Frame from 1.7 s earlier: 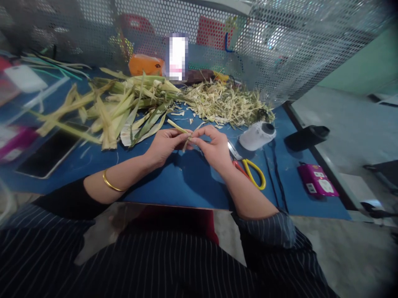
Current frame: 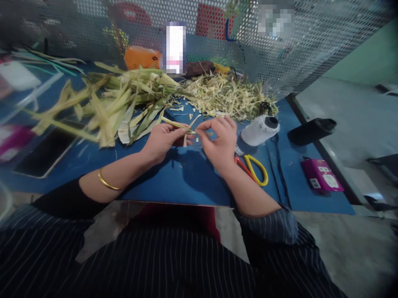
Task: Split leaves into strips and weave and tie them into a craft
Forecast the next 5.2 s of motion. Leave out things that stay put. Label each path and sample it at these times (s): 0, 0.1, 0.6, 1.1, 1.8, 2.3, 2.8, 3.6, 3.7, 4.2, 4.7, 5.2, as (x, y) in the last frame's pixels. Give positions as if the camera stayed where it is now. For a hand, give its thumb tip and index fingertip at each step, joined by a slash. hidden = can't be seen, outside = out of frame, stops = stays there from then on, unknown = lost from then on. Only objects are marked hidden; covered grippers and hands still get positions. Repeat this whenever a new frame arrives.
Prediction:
woven leaf-strip craft: (188, 130) (185, 129) (189, 135) (192, 136) (190, 138) (189, 138) (190, 137) (185, 137) (185, 138) (188, 141) (183, 135) (186, 139)
left hand: (191, 130)/(192, 129) (190, 128)/(190, 127) (194, 138)/(193, 138) (196, 137)/(195, 134) (193, 137)/(190, 135) (193, 138)/(190, 136) (194, 138)/(192, 137) (186, 135)/(183, 134) (187, 136)/(184, 135) (192, 143)/(190, 140) (187, 135)/(184, 136) (191, 142)/(189, 140)
right hand: (198, 131)/(196, 134) (189, 140)/(183, 140) (194, 134)/(193, 139) (194, 132)/(196, 137) (194, 132)/(195, 138) (195, 133)/(195, 139) (195, 132)/(196, 137) (197, 135)/(186, 132) (195, 136)/(188, 136) (192, 137)/(193, 141) (194, 139)/(183, 126) (194, 135)/(192, 138)

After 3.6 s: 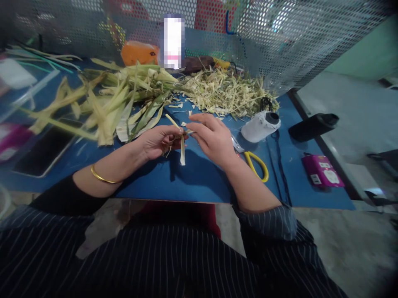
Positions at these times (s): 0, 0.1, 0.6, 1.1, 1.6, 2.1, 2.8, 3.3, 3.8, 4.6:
left hand: (185, 132)/(182, 131) (186, 133)/(183, 132) (191, 140)/(189, 137) (186, 132)/(183, 134) (190, 139)/(188, 137) (193, 142)/(192, 141) (190, 136)/(187, 137) (194, 137)/(190, 140) (190, 138)/(187, 143) (186, 134)/(184, 135)
right hand: (196, 132)/(185, 129) (194, 133)/(187, 134) (191, 134)/(193, 138) (193, 136)/(181, 123) (193, 132)/(191, 135) (190, 139)/(193, 145) (194, 133)/(191, 139) (194, 134)/(193, 138) (193, 136)/(193, 140) (225, 144)/(222, 144)

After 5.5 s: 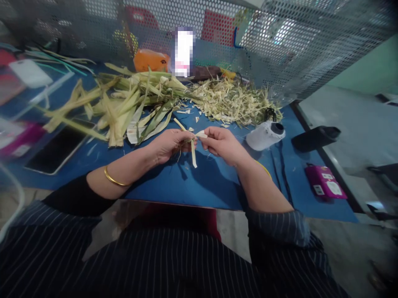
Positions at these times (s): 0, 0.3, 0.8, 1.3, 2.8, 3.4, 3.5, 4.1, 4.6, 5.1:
woven leaf-strip craft: (193, 137) (190, 134) (187, 128) (193, 134) (193, 133) (193, 142) (196, 149) (199, 145) (190, 135) (200, 153)
left hand: (197, 138)/(196, 140) (194, 132)/(191, 135) (189, 124)/(188, 126) (196, 133)/(195, 136) (198, 130)/(195, 130) (197, 146)/(196, 151) (199, 153)/(199, 156) (207, 146)/(204, 145) (193, 137)/(194, 138) (205, 158)/(201, 145)
right hand: (198, 138)/(201, 141) (204, 138)/(205, 143) (213, 132)/(213, 137) (208, 136)/(208, 141) (197, 141)/(199, 149) (202, 140)/(202, 149) (204, 135)/(206, 144) (196, 146)/(198, 151) (199, 141)/(197, 147) (201, 135)/(204, 140)

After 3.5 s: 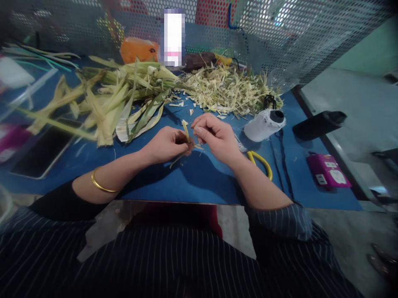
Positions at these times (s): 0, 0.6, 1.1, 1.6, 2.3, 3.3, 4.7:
woven leaf-strip craft: (189, 143) (191, 139) (182, 129) (193, 147) (180, 125) (180, 124) (189, 141)
left hand: (192, 148)/(193, 152) (199, 140)/(196, 139) (186, 131)/(186, 132) (198, 153)/(193, 140) (186, 126)/(185, 125) (186, 124)/(184, 123) (194, 147)/(191, 143)
right hand: (195, 128)/(199, 137) (189, 141)/(192, 146) (190, 135)/(190, 142) (193, 128)/(197, 134) (189, 138)/(190, 145) (190, 136)/(192, 143) (198, 129)/(195, 135)

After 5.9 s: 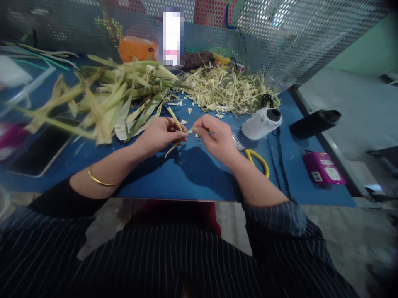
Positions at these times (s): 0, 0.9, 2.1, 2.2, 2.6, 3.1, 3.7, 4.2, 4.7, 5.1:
woven leaf-strip craft: (185, 133) (184, 126) (188, 143) (185, 144) (185, 146) (186, 148) (183, 148) (187, 151) (185, 154) (185, 155)
left hand: (190, 136)/(187, 134) (190, 125)/(189, 124) (187, 145)/(182, 146) (183, 141)/(183, 143) (182, 143)/(182, 144) (182, 143)/(181, 144) (181, 137)/(177, 143) (191, 138)/(183, 142) (188, 148)/(189, 147) (187, 148)/(189, 148)
right hand: (196, 128)/(196, 136) (189, 131)/(192, 138) (194, 135)/(194, 140) (193, 136)/(194, 141) (192, 138)/(192, 143) (191, 139)/(191, 145) (192, 144)/(191, 150) (193, 140)/(193, 147) (192, 141)/(193, 147) (189, 139)/(192, 144)

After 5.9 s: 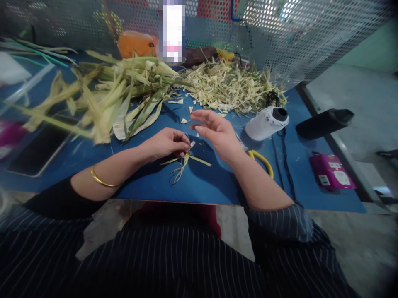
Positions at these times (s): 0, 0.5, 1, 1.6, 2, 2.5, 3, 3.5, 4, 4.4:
woven leaf-strip craft: (187, 155) (189, 150) (190, 149) (189, 149) (189, 148) (189, 147) (189, 145) (189, 147) (187, 150) (185, 148)
left hand: (192, 149)/(190, 148) (192, 143)/(190, 143) (192, 142)/(190, 142) (192, 140)/(189, 140) (192, 138)/(188, 139) (193, 137)/(188, 138) (192, 137)/(188, 138) (192, 137)/(188, 137) (191, 140)/(186, 141) (191, 138)/(186, 140)
right hand: (196, 128)/(193, 119) (195, 140)/(192, 134) (194, 140)/(192, 139) (195, 137)/(195, 141) (194, 139)/(191, 139) (197, 132)/(198, 136) (198, 134)/(194, 126) (192, 137)/(191, 139) stops

